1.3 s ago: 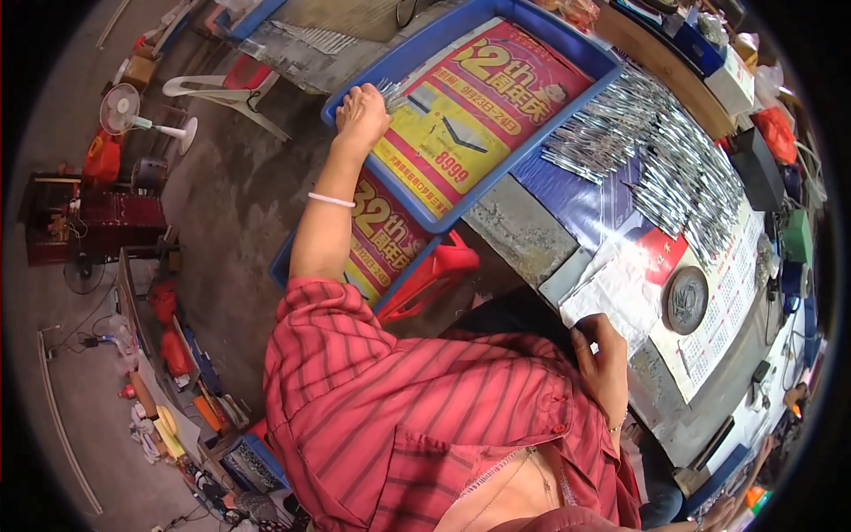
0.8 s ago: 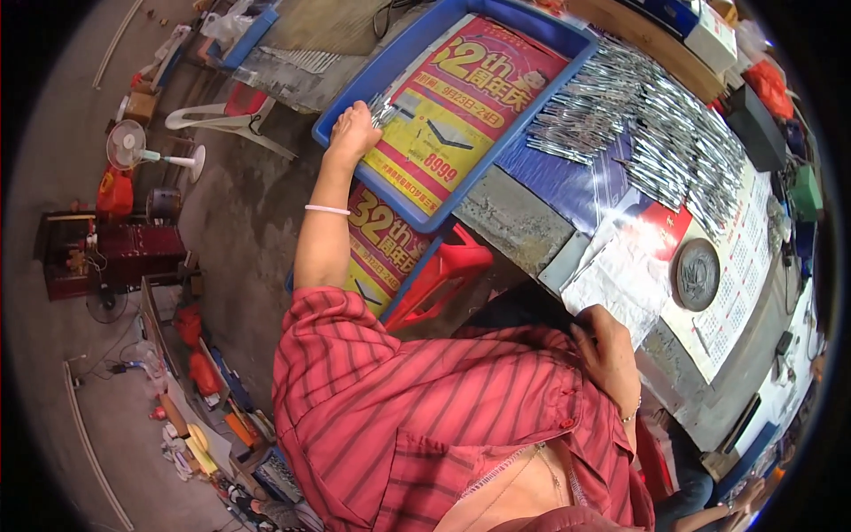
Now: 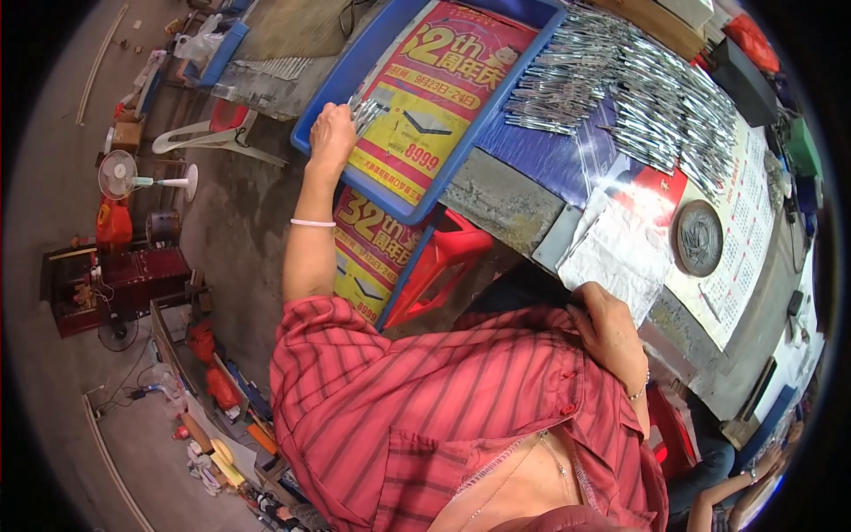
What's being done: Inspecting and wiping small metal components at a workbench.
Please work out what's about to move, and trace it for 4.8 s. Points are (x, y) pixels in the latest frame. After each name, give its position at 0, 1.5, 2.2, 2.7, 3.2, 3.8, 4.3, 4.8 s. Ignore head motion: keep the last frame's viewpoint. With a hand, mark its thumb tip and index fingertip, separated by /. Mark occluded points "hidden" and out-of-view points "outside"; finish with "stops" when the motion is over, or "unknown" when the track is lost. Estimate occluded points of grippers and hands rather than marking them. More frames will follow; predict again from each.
small dark wiping cloth: (577, 301) (700, 234) (669, 286) (645, 305) (642, 307) (632, 310) (624, 305) (622, 294)
slim metal tweezers: (354, 112) (601, 297) (617, 294) (621, 300) (620, 301) (624, 303) (620, 297) (620, 287)
left hand: (352, 124)/(345, 117) (587, 305)/(604, 287) (608, 297)/(612, 292) (610, 304)/(616, 296) (607, 308)/(613, 299) (603, 305)/(613, 294) (596, 304)/(609, 291) (597, 294)/(611, 281)
right hand: (576, 312)/(583, 303) (701, 244)/(708, 240) (670, 290)/(674, 267) (657, 293)/(652, 290) (652, 294)/(648, 293) (650, 300)/(644, 298) (640, 293)/(634, 296) (640, 281)/(632, 285)

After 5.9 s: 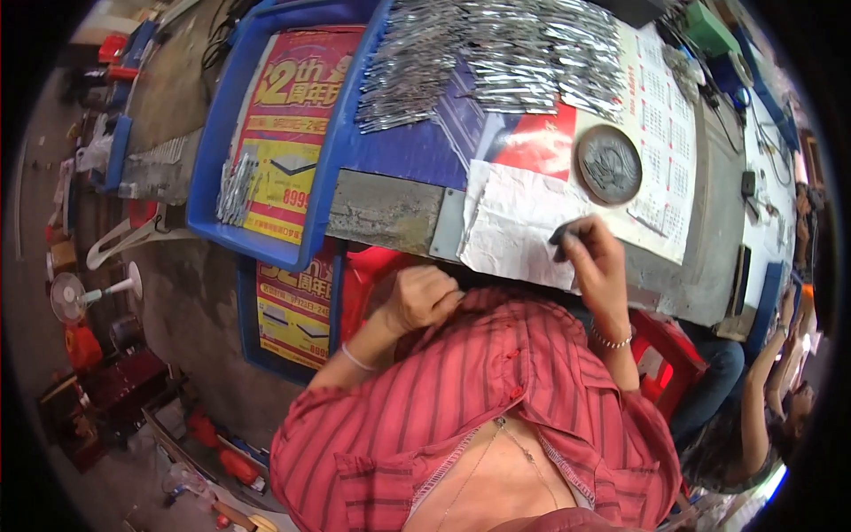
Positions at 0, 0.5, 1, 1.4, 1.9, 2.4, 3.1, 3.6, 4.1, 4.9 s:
small dark wiping cloth: (561, 239) (633, 161) (616, 155) (634, 146) (598, 189) (543, 238) (546, 257) (539, 254) (540, 257) (534, 267)
slim metal tweezers: hidden hidden hidden hidden (238, 170) (352, 220) (511, 267) (511, 273) (507, 272) (505, 282)
left hand: (454, 281)/(446, 278) (438, 298)/(440, 285) (471, 247)/(468, 230) (366, 299)/(364, 290) (251, 192)/(247, 189) (351, 230)/(345, 212) (497, 275)/(503, 266) (495, 280)/(502, 269) (489, 279)/(496, 269) (483, 285)/(491, 275)
right hand: (568, 236)/(567, 236) (630, 164)/(632, 161) (620, 158)/(623, 148) (634, 140)/(635, 139) (593, 202)/(591, 183) (547, 245)/(537, 235) (539, 271)/(546, 250) (534, 270)/(539, 246) (537, 272)/(543, 247) (528, 286)/(534, 267)

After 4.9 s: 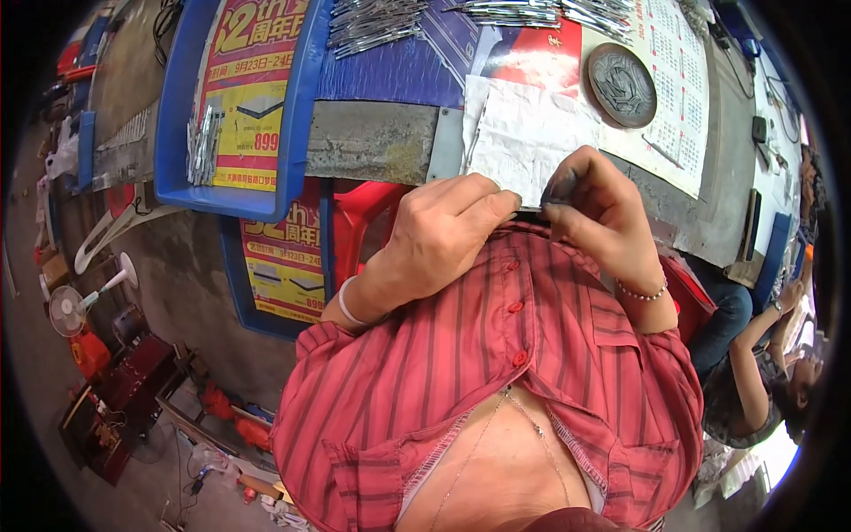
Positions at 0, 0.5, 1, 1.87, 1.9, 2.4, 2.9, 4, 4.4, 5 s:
small dark wiping cloth: (558, 192) (556, 205) (550, 200) (536, 183) (536, 182) (545, 168) (551, 182) (499, 202) (570, 167) (619, 81)
slim metal tweezers: (525, 209) (532, 208) (536, 195) (527, 178) (527, 176) (398, 17) hidden hidden hidden hidden
slim metal tweezers: hidden hidden hidden hidden hidden hidden hidden hidden (203, 139) (269, 172)
left hand: (499, 212)/(509, 201) (510, 214)/(519, 201) (504, 209)/(516, 188) (495, 199)/(505, 174) (493, 197)/(503, 173) (397, 25)/(399, 13) outside (225, 143)/(213, 143) (204, 150)/(206, 150) (280, 176)/(279, 155)
right hand: (553, 213)/(558, 191) (557, 205)/(563, 201) (564, 187)/(558, 181) (547, 167)/(539, 169) (546, 166)/(539, 168) (553, 159)/(549, 163) (554, 178)/(551, 180) (499, 211)/(503, 202) (571, 179)/(573, 169) (631, 91)/(633, 85)

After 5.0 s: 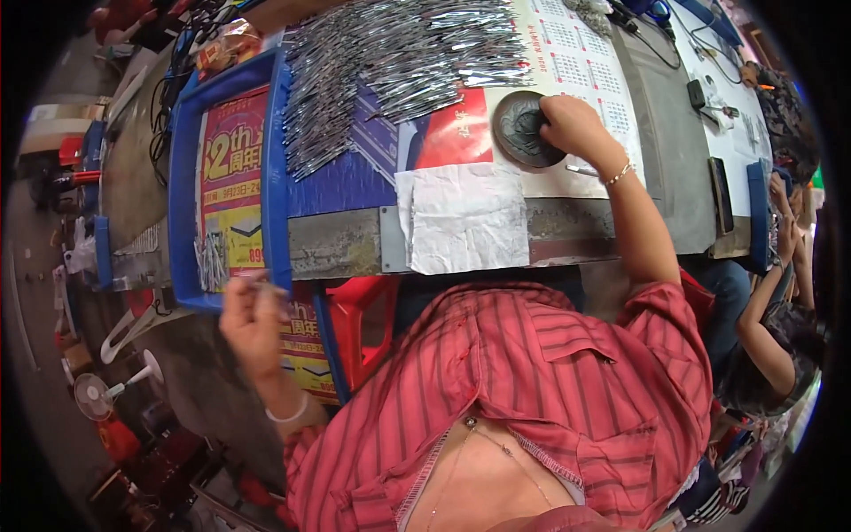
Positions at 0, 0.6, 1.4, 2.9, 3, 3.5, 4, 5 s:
small dark wiping cloth: (536, 122) (522, 180) (487, 232) (479, 254) (479, 254) (474, 250) (465, 244) (487, 247)
slim metal tweezers: (258, 285) (453, 240) (469, 255) (461, 259) (461, 259) (457, 255) (448, 246) (313, 77)
left hand: (266, 287)/(263, 271) (453, 255)/(456, 241) (461, 266)/(463, 254) (450, 272)/(446, 260) (449, 272)/(445, 260) (446, 269)/(442, 257) (439, 260)/(434, 247) (317, 91)/(322, 80)
right hand: (549, 126)/(550, 119) (534, 182)/(520, 159) (490, 249)/(487, 225) (476, 251)/(487, 254) (474, 250)/(484, 254) (469, 246)/(480, 252) (460, 234)/(470, 243) (485, 240)/(487, 243)

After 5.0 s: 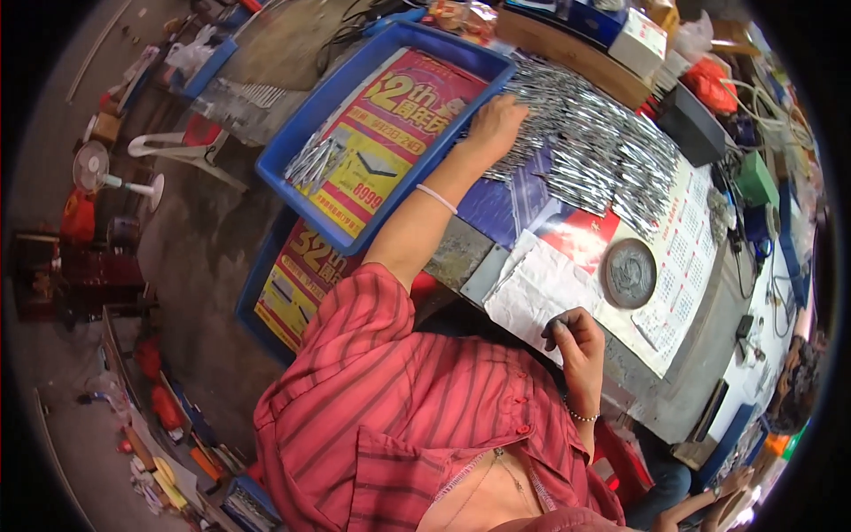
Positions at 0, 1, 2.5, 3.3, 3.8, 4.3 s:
small dark wiping cloth: (553, 331) (524, 321) (627, 293) (578, 329) (572, 335) (561, 341)
slim metal tweezers: hidden (341, 160) (542, 314) (552, 331) stops
left hand: (515, 118)/(525, 113) (333, 172)/(332, 163) (533, 316)/(545, 310) (539, 334)/(547, 325) stops
right hand: (556, 325)/(555, 328) (516, 331)/(522, 328) (624, 301)/(629, 287) (589, 320)/(583, 320) (579, 324)/(581, 324) (564, 332)/(566, 333)

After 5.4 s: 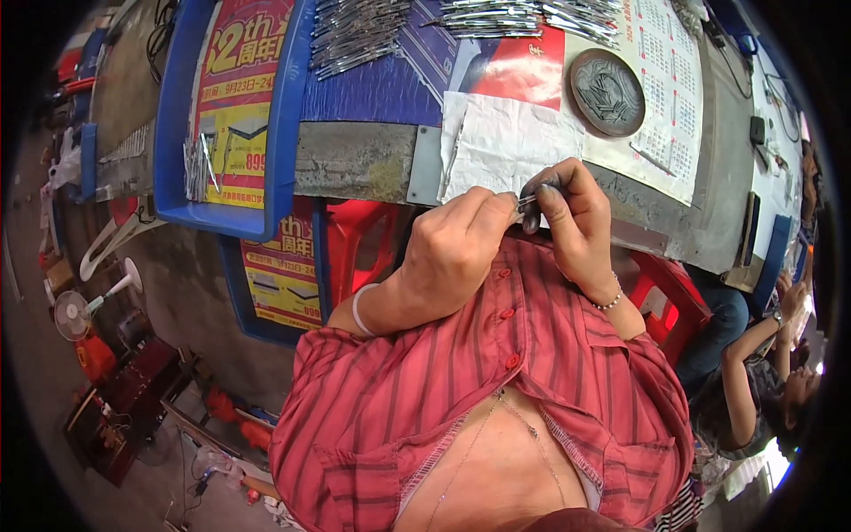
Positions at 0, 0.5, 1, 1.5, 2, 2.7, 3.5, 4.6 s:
small dark wiping cloth: (536, 206) (545, 173) (540, 196) (521, 191) (539, 171) (604, 83) (572, 177) (547, 221)
slim metal tweezers: (525, 201) (452, 74) outside hidden hidden hidden hidden hidden
slim metal tweezers: hidden hidden hidden hidden (208, 144) (444, 170) (518, 198) (533, 212)
left hand: (503, 217)/(507, 202) (445, 86)/(442, 72) outside (255, 100)/(252, 89) (237, 154)/(230, 154) (429, 189)/(432, 163) (508, 204)/(512, 192) (520, 225)/(519, 211)
right hand: (541, 188)/(539, 193) (563, 159)/(550, 164) (551, 186)/(532, 183) (527, 177)/(512, 176) (549, 173)/(541, 159) (611, 84)/(616, 74) (585, 174)/(577, 159) (552, 208)/(552, 204)

